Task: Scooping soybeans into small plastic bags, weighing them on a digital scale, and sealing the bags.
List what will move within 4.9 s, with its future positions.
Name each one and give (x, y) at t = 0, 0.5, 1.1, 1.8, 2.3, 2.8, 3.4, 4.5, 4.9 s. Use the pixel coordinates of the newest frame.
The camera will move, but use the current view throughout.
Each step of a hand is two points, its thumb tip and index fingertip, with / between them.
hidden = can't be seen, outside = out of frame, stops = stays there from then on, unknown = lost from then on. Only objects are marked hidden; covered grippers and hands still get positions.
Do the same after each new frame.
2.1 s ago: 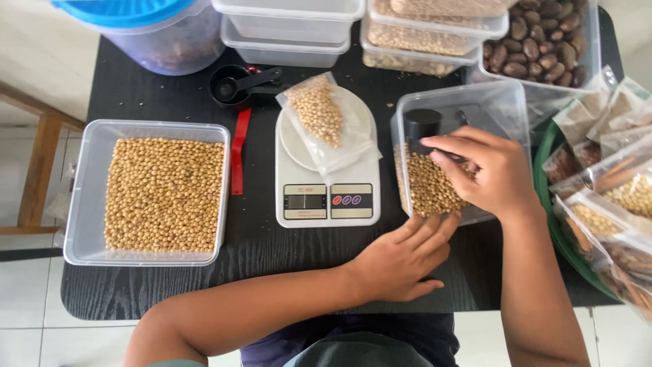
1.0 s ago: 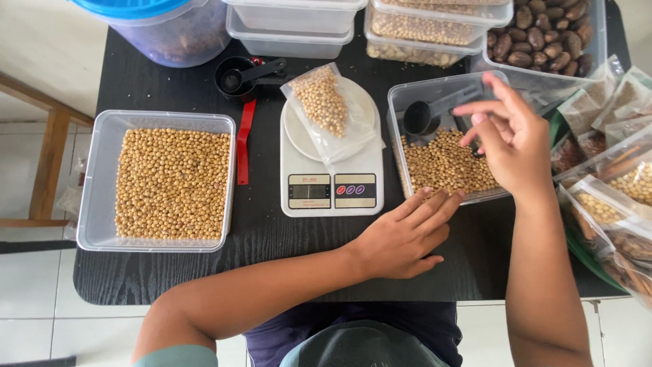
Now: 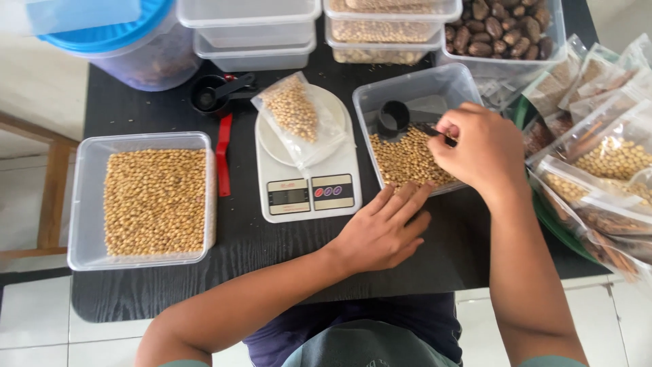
small clear zip bag of soybeans: (297, 120) (294, 110) (320, 140) (355, 139) (362, 140) (362, 152) (363, 160) (339, 143) (304, 116)
small black measuring spoon: (434, 133) (406, 152) (421, 152) (446, 140) (448, 133) (403, 149) (396, 151) (435, 143) (424, 148)
left hand: (426, 236)/(428, 213) (282, 182)/(332, 138) (298, 168)/(347, 134) (373, 180)/(378, 93) (397, 174)/(379, 98) (389, 189)/(375, 109) (388, 191)/(374, 116) (347, 170)/(351, 103) (301, 159)/(355, 124)
right hand: (438, 138)/(443, 133) (406, 156)/(401, 148) (449, 155)/(411, 155) (473, 141)/(461, 136) (480, 135)/(471, 130) (421, 149)/(409, 145) (406, 150)/(411, 171) (441, 135)/(451, 145) (431, 144)/(438, 147)

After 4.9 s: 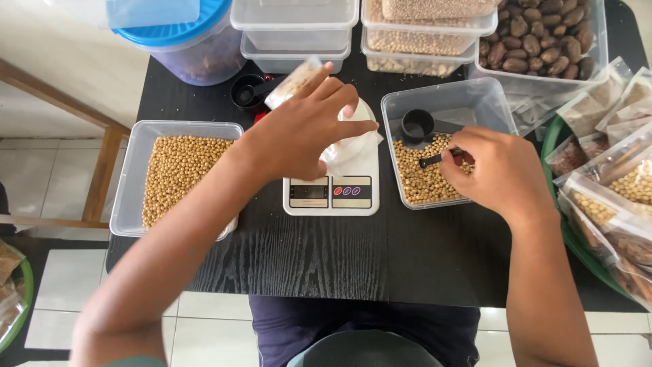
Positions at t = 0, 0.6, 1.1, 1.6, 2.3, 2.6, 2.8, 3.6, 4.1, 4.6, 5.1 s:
small clear zip bag of soybeans: (328, 117) (332, 108) (335, 119) (335, 119) (335, 119) (332, 119) (341, 127) (393, 211) (414, 255) (436, 258) (631, 282)
small black measuring spoon: (441, 157) (442, 159) (453, 158) (428, 156) (440, 152) stops
left hand: (320, 156)/(373, 127) (331, 152)/(403, 135) (432, 245)/(436, 226) (426, 240)/(430, 226) (315, 128)/(311, 131) (320, 127)/(303, 116) (313, 126)/(311, 109) (390, 217)/(387, 217) (438, 258)/(433, 262) (473, 262)/(472, 267) outside
right hand: (449, 154)/(456, 158) (450, 154)/(457, 156) (432, 156)/(457, 166) (420, 158)/(421, 161) (363, 161)/(362, 141) (355, 128)/(356, 131) (370, 112)/(373, 113) (411, 212)/(410, 209) (452, 262)/(457, 263) (481, 263)/(482, 268) (626, 338)/outside

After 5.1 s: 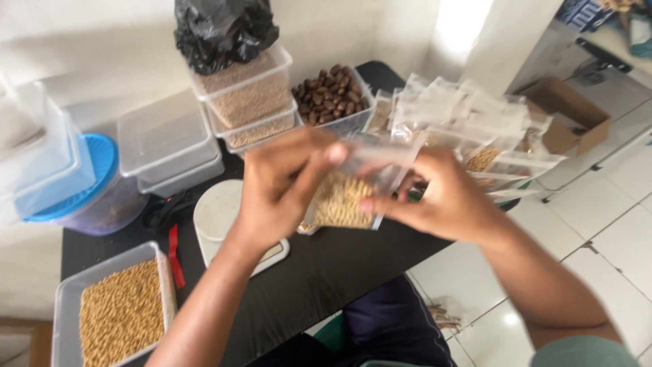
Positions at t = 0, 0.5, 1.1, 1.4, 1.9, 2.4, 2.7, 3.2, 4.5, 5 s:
small clear zip bag of soybeans: (357, 186) (461, 74) (447, 129) (446, 136) (442, 150) (426, 143) stops
small clear zip bag of soybeans: hidden hidden hidden hidden hidden hidden hidden hidden (307, 131) (229, 225)
left hand: (348, 153)/(350, 169) (442, 62)/(455, 43) (415, 131)/(432, 109) (417, 135)/(426, 128) (407, 149)/(431, 134) (385, 107)/(380, 110) (358, 121)/(355, 101) (370, 117)/(368, 90) (309, 193)/(253, 121) (275, 227)/(236, 194)
right hand: (362, 210)/(356, 170) (463, 85)/(459, 61) (457, 120)/(450, 107) (454, 133)/(454, 124) (453, 157)/(447, 143) (449, 107)/(441, 105) (399, 68)/(405, 71) (364, 85)/(369, 85) (338, 137)/(341, 135) (255, 238)/(270, 244)

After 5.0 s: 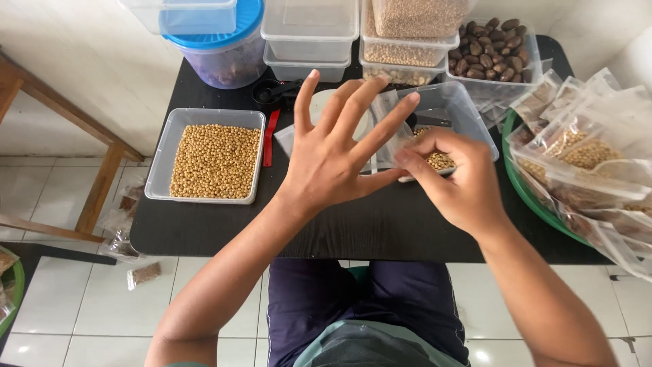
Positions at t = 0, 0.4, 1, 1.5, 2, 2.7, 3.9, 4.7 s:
small clear zip bag of soybeans: (379, 127) (378, 96) (362, 112) (362, 120) (370, 135) (383, 115) (388, 108) (384, 100)
left hand: (417, 153)/(414, 97) (411, 124)/(407, 72) (390, 120)/(398, 97) (388, 135)/(377, 79) (393, 159)/(394, 105) (399, 143)/(393, 90) (423, 106)/(389, 93) (413, 105)/(383, 78)
right hand: (397, 153)/(405, 167) (408, 97)/(403, 120) (394, 107)/(380, 123) (398, 119)/(378, 124) (381, 149)/(373, 147) (431, 122)/(409, 110) (466, 78)/(469, 74) (469, 89)/(474, 84)

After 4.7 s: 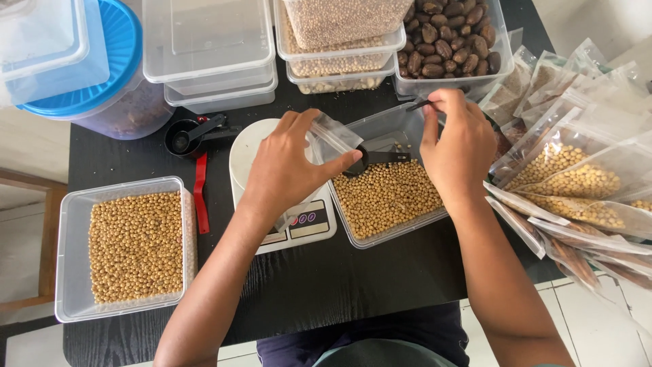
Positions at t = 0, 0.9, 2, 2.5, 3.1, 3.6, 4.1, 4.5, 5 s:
small clear zip bag of soybeans: (322, 151) (329, 164) (339, 164) (335, 158) (355, 178) (360, 181) (363, 178) (358, 172) (355, 167)
large black measuring scoop: (364, 159) (376, 149) (379, 198) (392, 175) (405, 153) (405, 157) (402, 155) (396, 149) (386, 147)
left hand: (359, 157)/(318, 117) (363, 165)/(327, 138) (376, 173)/(333, 130) (346, 176)/(348, 130) (374, 194)/(376, 145) (386, 195)/(384, 145) (386, 188)/(382, 137) (383, 179)/(371, 126) (384, 178)/(364, 120)
right hand: (427, 107)/(433, 101) (389, 154)/(387, 150) (374, 184)/(372, 189) (406, 144)/(399, 156) (426, 129)/(418, 135) (418, 139)/(415, 138) (420, 147)/(414, 145) (410, 154)/(408, 150) (401, 167)/(396, 161)

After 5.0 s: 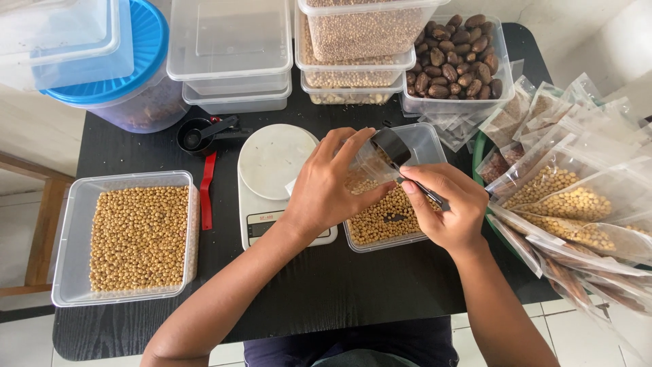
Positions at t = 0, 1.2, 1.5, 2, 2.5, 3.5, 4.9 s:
small clear zip bag of soybeans: (362, 175) (314, 154) (315, 154) (335, 157) (333, 165) (344, 161) (342, 171)
large black measuring scoop: (395, 155) (372, 165) (363, 165) (370, 177) (375, 165) (372, 190) (397, 155)
left hand: (388, 188)/(373, 131) (303, 140)/(309, 78) (288, 116)/(327, 89) (371, 174)/(348, 122) (329, 178)/(334, 130) (338, 172)/(354, 115) (363, 212)/(358, 138)
right hand: (406, 177)/(401, 172) (384, 182)/(375, 171) (380, 197)/(360, 179) (379, 183)/(369, 174) (379, 188)/(372, 181) (380, 202)/(368, 200) (436, 128)/(416, 134)

